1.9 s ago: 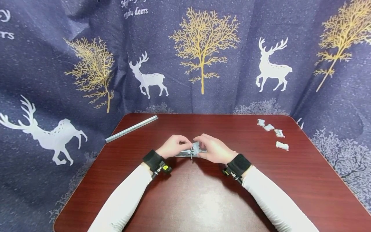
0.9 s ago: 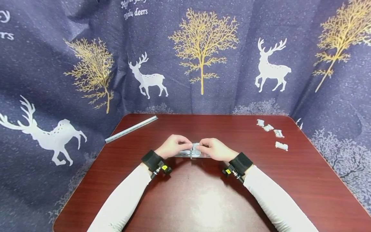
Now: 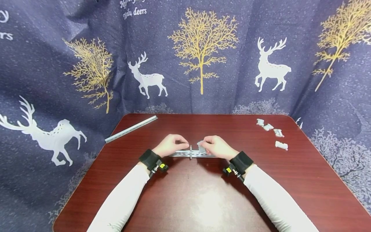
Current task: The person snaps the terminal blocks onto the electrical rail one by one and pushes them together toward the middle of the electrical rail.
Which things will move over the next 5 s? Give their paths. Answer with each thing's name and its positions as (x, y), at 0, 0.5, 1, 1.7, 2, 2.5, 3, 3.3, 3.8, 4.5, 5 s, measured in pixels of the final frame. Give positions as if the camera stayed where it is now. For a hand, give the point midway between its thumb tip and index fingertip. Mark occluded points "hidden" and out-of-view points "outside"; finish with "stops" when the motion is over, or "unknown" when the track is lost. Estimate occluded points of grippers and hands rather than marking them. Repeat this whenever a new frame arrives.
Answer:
left hand: (188, 146) (187, 153) stops

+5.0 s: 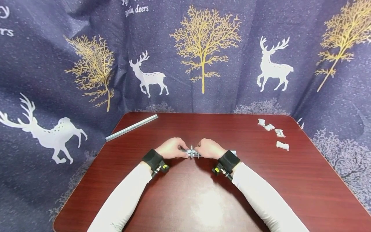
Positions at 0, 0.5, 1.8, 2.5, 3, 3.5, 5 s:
right hand: (198, 152) (198, 153) (198, 153) (204, 147) (224, 140) (251, 137) (280, 142)

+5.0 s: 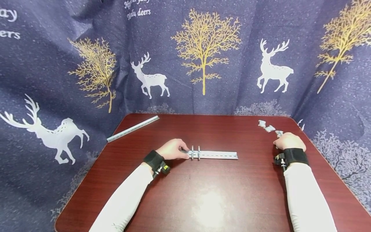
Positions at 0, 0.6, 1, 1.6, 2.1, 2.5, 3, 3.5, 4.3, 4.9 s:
gray terminal block: hidden (268, 143) (257, 142) (242, 143) (226, 140) (222, 139) (220, 137) (211, 139) (202, 145) (202, 147)
left hand: (188, 156) (188, 156) (188, 156) (188, 156) (188, 155) (188, 155) (189, 155) (193, 143) (195, 146) (195, 147)
right hand: (281, 143) (269, 142) (257, 141) (241, 141) (224, 139) (220, 136) (219, 135) (210, 139) (200, 145) (202, 148)

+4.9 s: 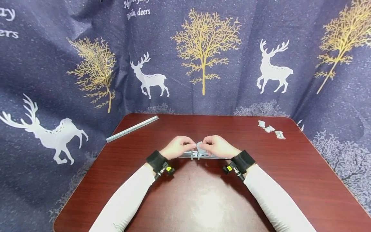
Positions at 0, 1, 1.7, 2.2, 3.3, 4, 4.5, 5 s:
gray terminal block: (201, 148) (208, 153) stops
left hand: (195, 147) (189, 156) stops

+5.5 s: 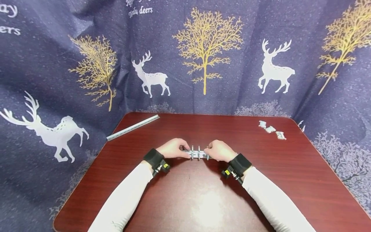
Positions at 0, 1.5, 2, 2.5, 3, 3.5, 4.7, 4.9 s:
gray terminal block: (192, 153) (192, 153) (192, 153) (194, 154) (196, 154) (199, 154) stops
left hand: (189, 155) (185, 154) (192, 155) (194, 155) (197, 156) stops
right hand: (208, 154) (224, 156) (217, 158) (211, 159) stops

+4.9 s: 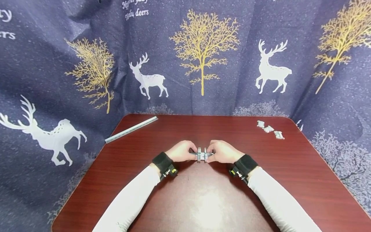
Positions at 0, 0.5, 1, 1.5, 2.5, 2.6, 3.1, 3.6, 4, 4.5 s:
slotted metal electrical rail: (201, 156) (201, 156) (201, 156) (201, 156) (201, 157) (201, 156) (200, 148) (200, 138) stops
gray terminal block: (198, 155) (199, 155) (199, 155) (199, 155) (199, 155) (199, 155) (198, 147) (198, 135) stops
gray terminal block: (200, 155) (201, 155) (201, 155) (201, 155) (200, 155) (200, 155) (199, 146) (199, 135) stops
gray terminal block: (205, 155) (202, 155) (203, 155) (202, 155) (202, 155) (202, 155) (201, 146) (200, 135) stops
left hand: (197, 157) (198, 158) (197, 158) (184, 157) (175, 158) (175, 158) (176, 148) (177, 138) (176, 137) (173, 140)
right hand: (207, 161) (203, 161) (204, 161) (211, 159) (227, 159) (227, 159) (224, 151) (222, 139) (224, 138) (228, 142)

